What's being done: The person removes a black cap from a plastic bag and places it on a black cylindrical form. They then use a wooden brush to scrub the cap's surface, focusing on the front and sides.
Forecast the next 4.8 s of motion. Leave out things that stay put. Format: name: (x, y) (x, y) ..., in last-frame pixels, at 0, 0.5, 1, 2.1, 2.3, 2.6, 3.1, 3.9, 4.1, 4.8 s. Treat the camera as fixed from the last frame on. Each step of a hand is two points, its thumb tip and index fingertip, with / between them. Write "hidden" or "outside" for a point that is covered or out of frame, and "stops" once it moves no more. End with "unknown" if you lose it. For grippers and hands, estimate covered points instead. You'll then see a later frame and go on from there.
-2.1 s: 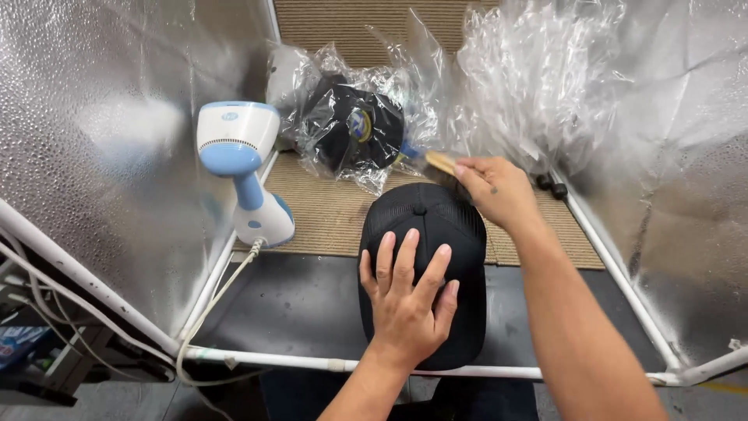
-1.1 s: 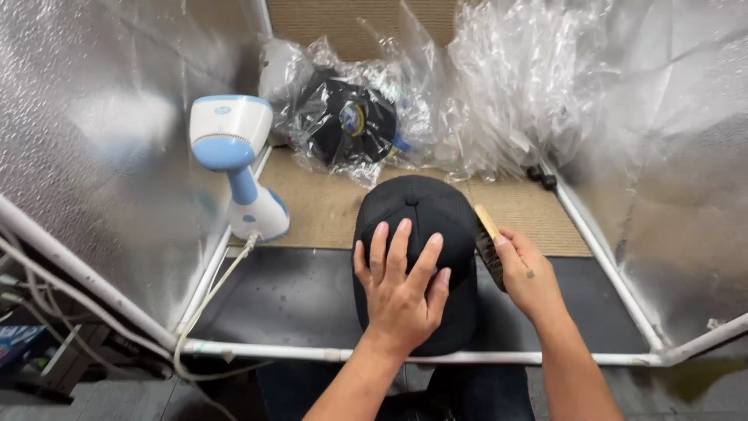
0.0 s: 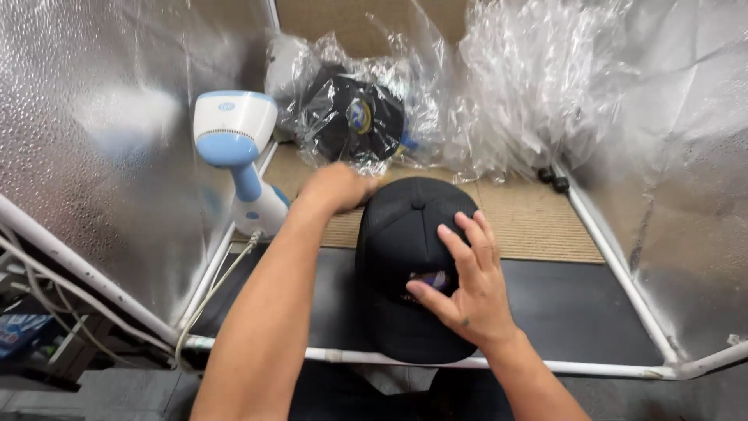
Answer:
wooden bristle brush: (362, 189) (350, 213) (370, 173) (352, 201) (410, 184) (350, 211) (349, 216) (356, 222) (344, 195) (366, 183)
left hand: (387, 177)/(351, 187) (369, 196)/(356, 197) (378, 179)/(363, 169) (355, 202)/(348, 197) (416, 204)/(402, 175) (352, 213)/(347, 216) (348, 223)/(338, 207) (359, 213)/(353, 215) (351, 202)/(337, 186) (372, 188)/(362, 186)
right hand: (413, 285)/(442, 231) (402, 283)/(442, 229) (400, 285)/(442, 233) (409, 271)/(454, 217) (405, 269)/(452, 216) (407, 268)/(453, 216) stops

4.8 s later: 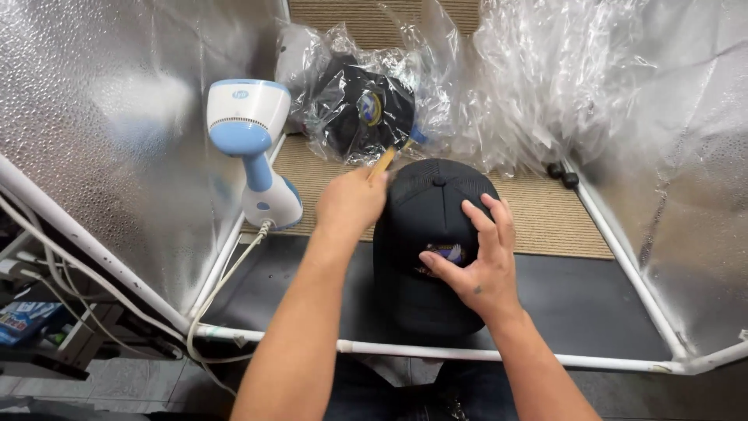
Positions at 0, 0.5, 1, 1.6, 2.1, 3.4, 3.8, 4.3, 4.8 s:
wooden bristle brush: (378, 172) (364, 206) (397, 153) (385, 162) (395, 144) (366, 219) (356, 217) (356, 207) (461, 211)
left hand: (384, 177)/(374, 175) (378, 188)/(369, 190) (403, 152)/(392, 157) (383, 156)/(375, 159) (400, 144)/(388, 140) (368, 229)/(364, 236) (356, 225)/(349, 215) (362, 217)/(347, 207) (457, 236)/(455, 199)

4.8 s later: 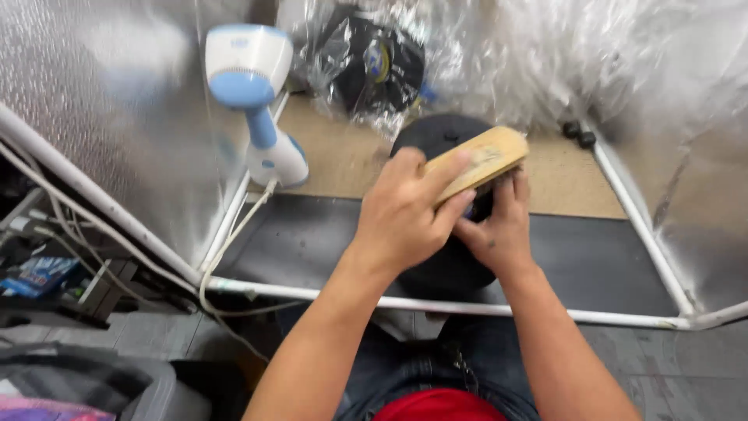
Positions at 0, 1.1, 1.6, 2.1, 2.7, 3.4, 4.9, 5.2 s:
wooden bristle brush: (473, 167) (458, 130) (397, 144) (440, 123) (495, 100) (464, 105) (527, 157) (494, 118)
left hand: (469, 194)/(467, 154) (456, 155)/(450, 120) (395, 168)/(384, 138) (483, 208)/(471, 167) (483, 210)/(469, 171) (484, 215)/(471, 174) (430, 141)/(427, 144) (423, 143)/(426, 145)
right hand: (444, 212)/(488, 163) (432, 218)/(478, 164) (450, 195)/(481, 147) (448, 144)/(448, 120) (495, 93)/(502, 93) (462, 124)/(453, 98) (530, 161)/(541, 144) (493, 118)/(501, 115)

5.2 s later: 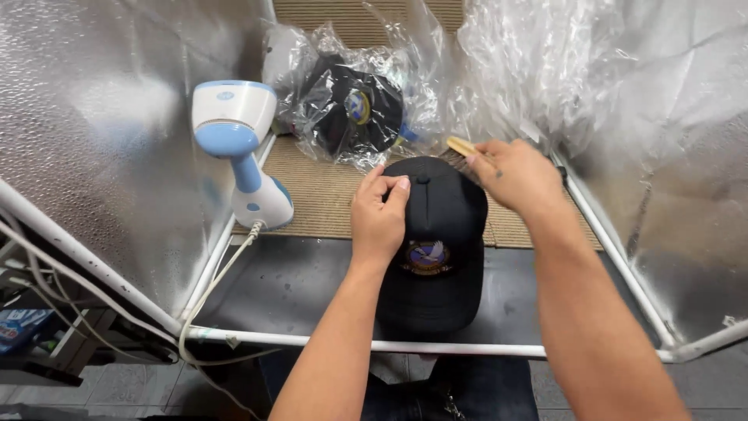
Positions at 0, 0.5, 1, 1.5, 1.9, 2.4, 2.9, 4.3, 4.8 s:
wooden bristle brush: (471, 156) (498, 200) (493, 183) (474, 171) (499, 234) (498, 222) (465, 173) (436, 141) (412, 159)
left hand: (404, 183)/(407, 184) (401, 181)/(405, 177) (401, 183)/(406, 180) (401, 182)/(406, 178) (401, 181)/(406, 175) (402, 181)/(407, 176) (402, 180)/(407, 180) (436, 148)/(441, 134) (409, 179)/(414, 155)
right hand: (469, 157)/(478, 152) (467, 182)/(483, 205) (495, 182)/(498, 172) (481, 174)/(483, 165) (503, 231)/(501, 237) (488, 198)/(486, 206) (474, 183)/(475, 161) (412, 232)/(434, 200) (413, 232)/(435, 202)

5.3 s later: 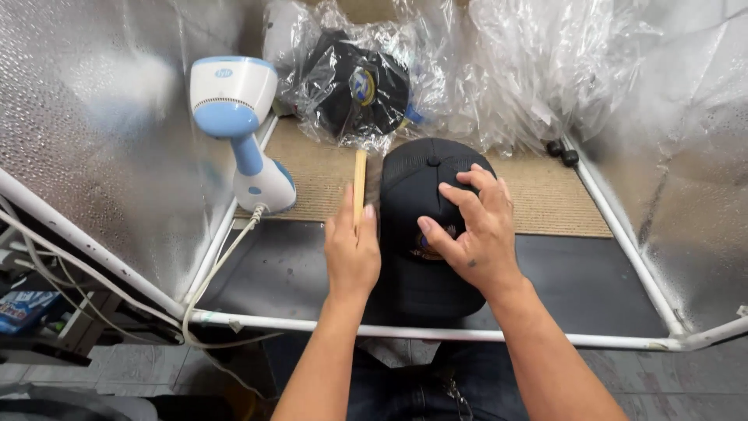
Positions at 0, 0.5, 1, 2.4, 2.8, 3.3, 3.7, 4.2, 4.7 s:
wooden bristle brush: (360, 191) (350, 194) (362, 202) (349, 188) (375, 150) (363, 191) (359, 205) (445, 171) (492, 160)
left hand: (369, 208)/(350, 185) (355, 208)/(341, 190) (366, 207)/(361, 205) (352, 199)/(343, 187) (378, 150)/(374, 150) (370, 194)/(365, 197) (360, 209)/(356, 204) (418, 210)/(386, 164) (461, 238)/(441, 201)
right hand: (422, 220)/(443, 190) (419, 223)/(441, 190) (421, 221)/(441, 190) (420, 222)/(442, 190) (421, 222)/(441, 190) (423, 219)/(443, 188) (421, 222)/(443, 192) (463, 194)/(467, 168) (468, 145)/(478, 163)

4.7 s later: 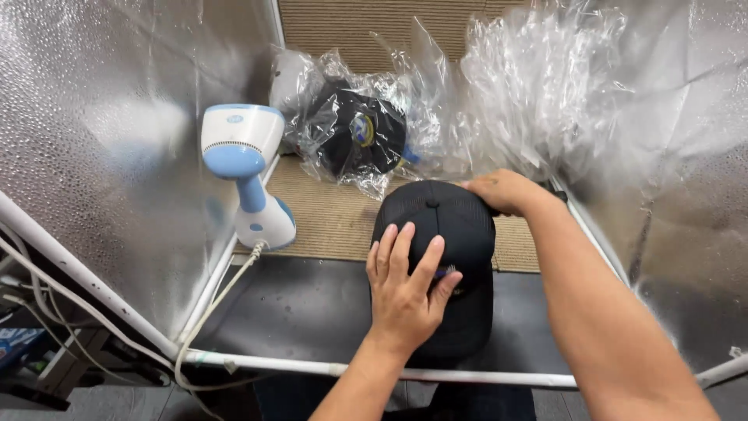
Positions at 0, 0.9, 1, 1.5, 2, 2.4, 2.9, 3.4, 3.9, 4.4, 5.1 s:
wooden bristle brush: (486, 199) (465, 199) (432, 264) (387, 281) (549, 297) (534, 299) (372, 323) (445, 322) (451, 316) (437, 265) (438, 272)
left hand: (460, 276)/(440, 240) (429, 188)/(432, 179) (425, 193)/(431, 182) stops
right hand: (462, 184)/(472, 201) (471, 223)/(488, 201) (448, 303)/(425, 274) (391, 312)/(380, 285) (555, 327)/(550, 296) (545, 330)/(537, 303) (376, 341)/(381, 336) (470, 336)/(457, 318) (471, 320)/(463, 311) (458, 293)/(450, 267) (452, 303)/(455, 284)

